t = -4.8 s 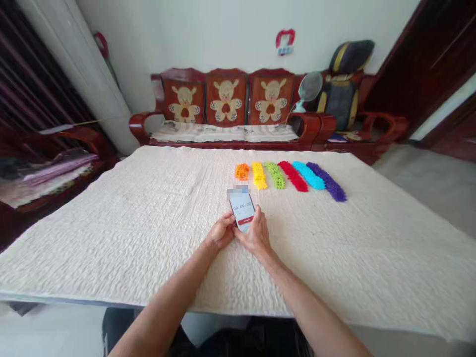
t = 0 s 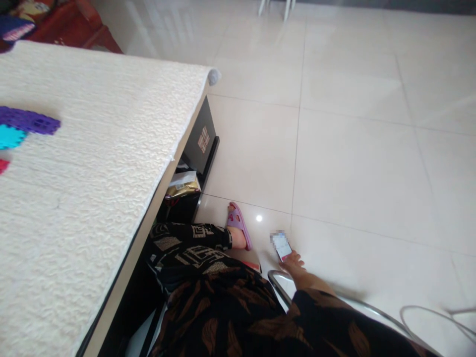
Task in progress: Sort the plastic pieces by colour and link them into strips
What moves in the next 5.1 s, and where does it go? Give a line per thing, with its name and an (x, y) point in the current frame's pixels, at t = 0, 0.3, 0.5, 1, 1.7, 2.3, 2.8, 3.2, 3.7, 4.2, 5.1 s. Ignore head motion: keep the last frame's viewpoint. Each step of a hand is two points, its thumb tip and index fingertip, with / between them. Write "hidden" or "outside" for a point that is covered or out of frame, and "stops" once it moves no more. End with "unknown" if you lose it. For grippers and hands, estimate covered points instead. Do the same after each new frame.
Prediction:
bunch of purple plastic pieces: (28, 121) (28, 121) (28, 121) (22, 123) outside stops

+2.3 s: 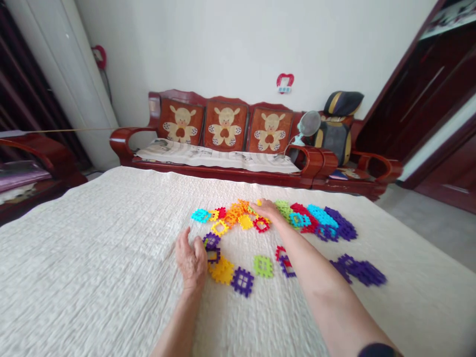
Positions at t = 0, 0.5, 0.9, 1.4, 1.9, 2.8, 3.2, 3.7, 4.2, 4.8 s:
bunch of orange plastic pieces: (237, 211) (202, 228) (176, 245) (165, 257) (156, 264) stops
bunch of yellow plastic pieces: (232, 222) (227, 232) (230, 233) (230, 233) (230, 233) (200, 231) (192, 235) stops
left hand: (196, 237)/(190, 227) (167, 237)/(162, 230) (151, 239)/(148, 230) (164, 251)/(167, 237) (191, 305)/(203, 292) (174, 306)/(176, 282) (180, 307)/(183, 285) (166, 300)/(167, 280) (251, 292)/(256, 270) (233, 286)/(234, 269)
right hand: (250, 204)/(258, 203) (204, 212)/(209, 214) (260, 215)/(259, 211) (301, 255)/(306, 250) (350, 256)/(357, 255) (211, 233)/(216, 229) (301, 253)/(304, 246) (244, 246)/(243, 235) (280, 267)/(271, 253) (287, 267)/(280, 257)

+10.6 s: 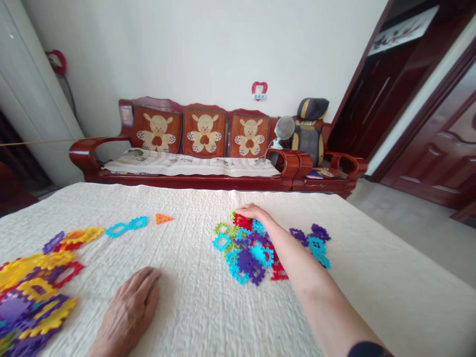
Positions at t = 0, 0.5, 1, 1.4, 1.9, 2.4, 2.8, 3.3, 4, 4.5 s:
bunch of green plastic pieces: hidden (193, 262) (193, 262) (193, 262) (175, 261) hidden hidden hidden hidden hidden
bunch of light blue plastic pieces: hidden (255, 261) (255, 261) (255, 261) (232, 278) (208, 276) (208, 276) (208, 276) (215, 278) (174, 248)
bunch of purple plastic pieces: hidden (250, 276) (250, 276) (250, 276) (214, 268) (176, 284) (185, 289) (185, 289) (185, 289) (113, 310)
left hand: (156, 287)/(160, 274) (158, 288)/(160, 275) (158, 287)/(160, 275) (153, 287)/(160, 274) (144, 293)/(157, 272) (139, 294)/(153, 266) (126, 285)/(137, 264) (118, 279)/(128, 263) (100, 317)/(111, 296) outside/(46, 331)

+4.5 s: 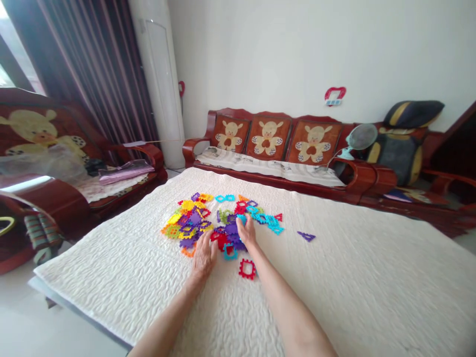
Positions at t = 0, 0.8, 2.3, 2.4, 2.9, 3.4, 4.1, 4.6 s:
bunch of light blue plastic pieces: (260, 217) (257, 217) (240, 232) (236, 230) hidden hidden hidden hidden
left hand: (213, 241)/(213, 231) (214, 241)/(213, 233) (245, 277)/(248, 251) (240, 270)/(243, 246) (237, 239)/(243, 227) (243, 225)/(242, 224) (214, 205)/(214, 201) (252, 219)/(253, 215)
right hand: (236, 219)/(242, 214) (266, 212)/(272, 209) (249, 253)/(249, 236) (239, 242)/(238, 230) (283, 236)/(280, 231) (286, 239)/(282, 236) stops

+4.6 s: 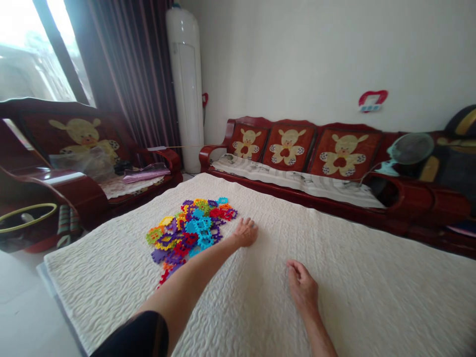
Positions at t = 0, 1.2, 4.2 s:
left hand: (255, 235)/(257, 231) (212, 255)/(217, 247) (273, 243)/(267, 232)
right hand: (292, 267)/(288, 263) (290, 267)/(287, 263) (344, 334)/(342, 324)

